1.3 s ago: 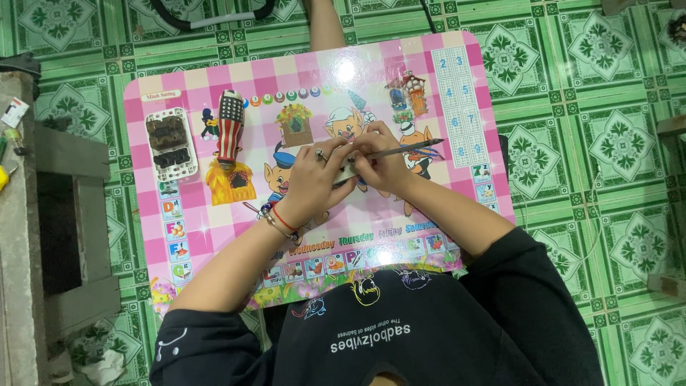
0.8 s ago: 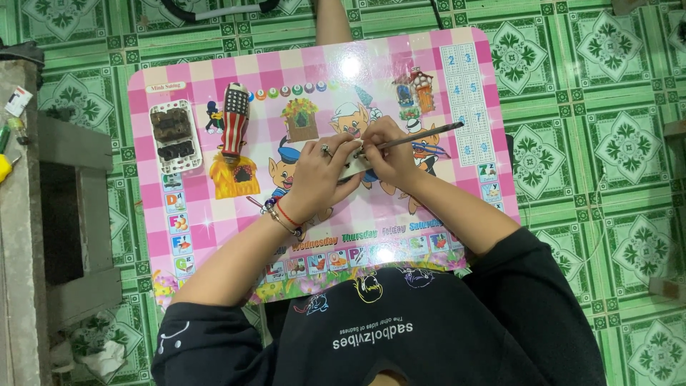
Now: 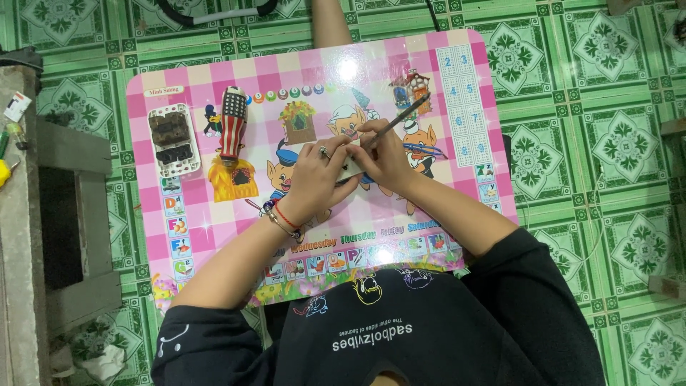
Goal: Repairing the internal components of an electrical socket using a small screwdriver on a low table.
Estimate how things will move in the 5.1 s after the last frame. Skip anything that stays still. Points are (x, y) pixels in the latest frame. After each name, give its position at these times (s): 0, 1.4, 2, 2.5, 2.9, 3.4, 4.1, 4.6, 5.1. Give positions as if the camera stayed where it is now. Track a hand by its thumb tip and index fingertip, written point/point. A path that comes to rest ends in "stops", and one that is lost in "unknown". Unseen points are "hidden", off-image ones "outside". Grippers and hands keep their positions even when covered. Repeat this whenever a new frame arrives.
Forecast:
thin metal screwdriver shaft: (394, 121) (406, 119) (405, 120) (390, 133) (384, 132) (375, 132) (384, 140) (394, 120) (388, 125)
right hand: (352, 143)/(361, 127) (368, 136)/(364, 130) (367, 136)/(364, 130) (350, 147)/(354, 138) (349, 149)/(359, 144) (347, 150)/(352, 145) (356, 150)/(349, 140) (360, 145)/(354, 131) (356, 147)/(350, 136)

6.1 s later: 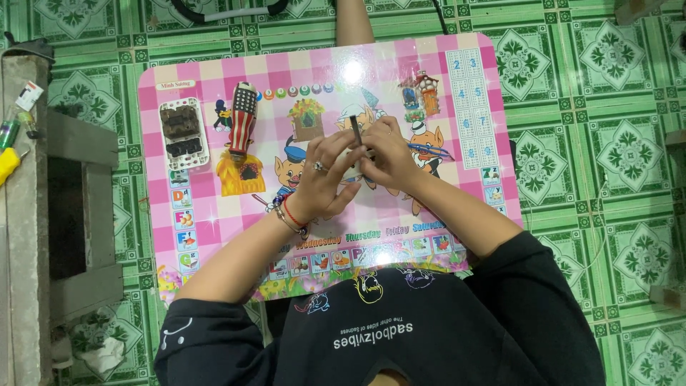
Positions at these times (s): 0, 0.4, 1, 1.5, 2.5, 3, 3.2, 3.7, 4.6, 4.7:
thin metal screwdriver shaft: (358, 136) (351, 125) (386, 100) (405, 106) (402, 109) stops
white socket cover plate: (350, 166) (350, 164) (353, 163) (352, 161) (349, 159) (355, 160) (355, 160) (355, 158) (325, 127) (291, 114)
left hand: (359, 183)/(365, 145) (358, 175)/(368, 135) (360, 182)/(363, 136) (363, 158)/(356, 145) (316, 124)/(323, 119) (369, 175)/(351, 137) (369, 173)/(350, 142) (371, 173)/(350, 141) (336, 135)/(322, 120) (283, 107)/(302, 104)
right hand: (356, 152)/(352, 147) (356, 148)/(355, 143) (364, 139)/(362, 127) (371, 133)/(379, 121) (386, 111)/(374, 115) (386, 113)/(371, 120) (385, 113)/(369, 121) (386, 111)/(370, 119) stops

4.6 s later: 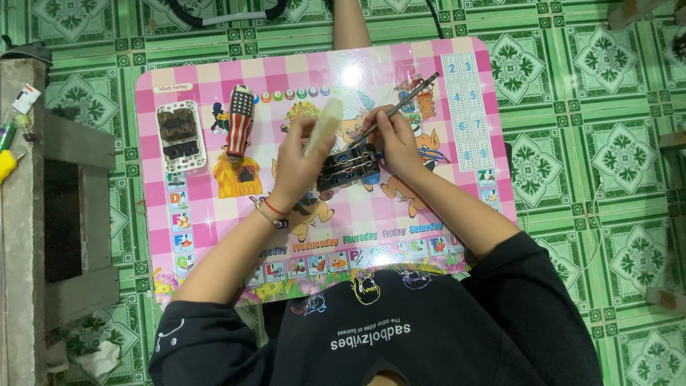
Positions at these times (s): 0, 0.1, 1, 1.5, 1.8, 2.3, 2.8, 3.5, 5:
white socket cover plate: (323, 129) (289, 116) (353, 162) stops
left hand: (332, 137)/(319, 122) (281, 109)/(299, 106) (364, 177)/(354, 139) (359, 165)/(348, 130) (308, 121)/(309, 113) (312, 124)/(315, 120) (315, 124)/(318, 123) (318, 127)/(315, 118) (356, 166)/(359, 146)
right hand: (383, 111)/(367, 119) (385, 109)/(369, 117) (392, 102)/(376, 112) (385, 107)/(374, 116) (395, 105)/(382, 112) (386, 109)/(376, 116) (381, 109)/(366, 102) (406, 96)/(391, 95) (408, 99)/(397, 97)

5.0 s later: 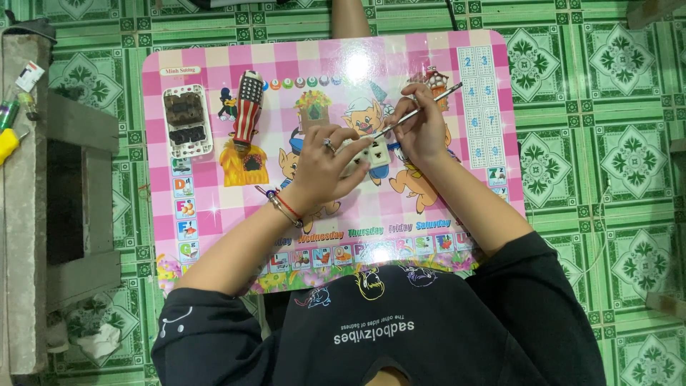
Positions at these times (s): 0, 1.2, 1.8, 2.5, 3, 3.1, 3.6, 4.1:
thin metal screwdriver shaft: (416, 112) (419, 109) (409, 100) (426, 122) (413, 130) (408, 130) hidden hidden
left hand: (367, 160)/(371, 140) (371, 158)/(360, 156) (370, 170)/(361, 157) (369, 171)/(362, 147) (375, 171)/(366, 131) (378, 161)/(370, 115) (417, 127)/(412, 115) (389, 103)/(400, 97)
right hand: (423, 92)/(411, 90) (423, 96)/(415, 88) (414, 93)/(414, 90) (423, 119)/(417, 122) (393, 128)/(396, 133) (384, 132)/(389, 135) (369, 145)/(374, 143) (365, 144)/(370, 151)

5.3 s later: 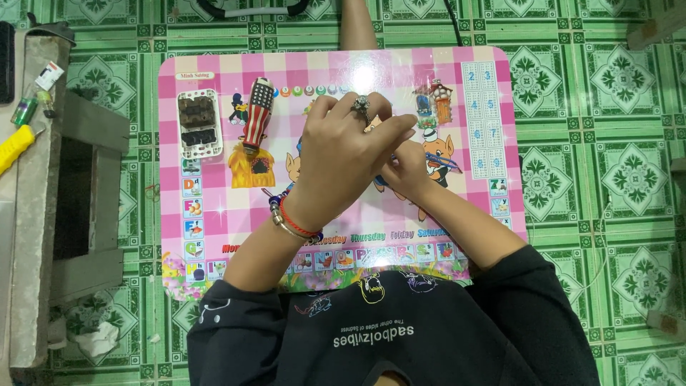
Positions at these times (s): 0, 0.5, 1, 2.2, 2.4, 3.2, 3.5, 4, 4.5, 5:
left hand: (406, 120)/(407, 120) (404, 118)/(413, 111) (406, 120)/(414, 117) (405, 132)/(424, 120) (406, 125)/(420, 118) (411, 134)/(429, 123) (408, 132)/(430, 119) (397, 128)/(424, 121) (406, 121)/(408, 111) (404, 125)/(416, 111)
right hand: (377, 153)/(378, 155) (376, 152)/(374, 151) (377, 153)/(376, 152) (369, 154)/(376, 165) (370, 153)/(378, 164) (370, 156)/(377, 161) (378, 155)/(378, 164) (396, 155)/(377, 147) (371, 155)/(374, 151) (376, 148)/(379, 160)

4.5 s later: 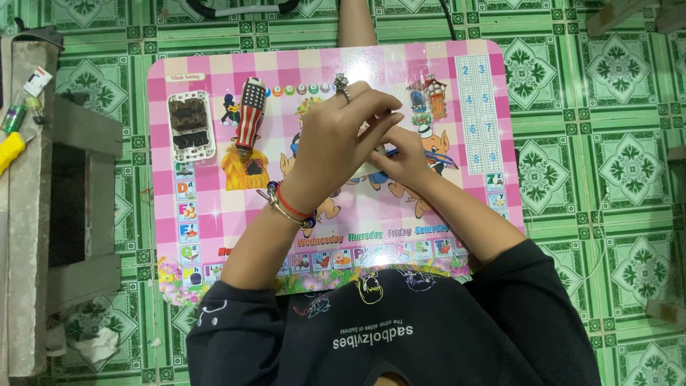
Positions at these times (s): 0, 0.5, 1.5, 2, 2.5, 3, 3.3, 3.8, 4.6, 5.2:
thin metal screwdriver shaft: hidden hidden (401, 127) (386, 122) (383, 124) (430, 83) stops
left hand: (398, 116)/(400, 106) (396, 120)/(408, 105) (398, 135)/(408, 110) (393, 131)/(392, 118) (396, 135)/(397, 100) (361, 148)/(367, 143) (357, 148)/(361, 146) (368, 151)/(362, 145) (359, 140)/(358, 138) (357, 139)/(363, 129)
right hand: (364, 150)/(368, 146) (370, 144)/(373, 156) (372, 145)/(379, 155) (370, 145)/(374, 155) (374, 141)/(372, 155) (413, 101)/(401, 100) stops

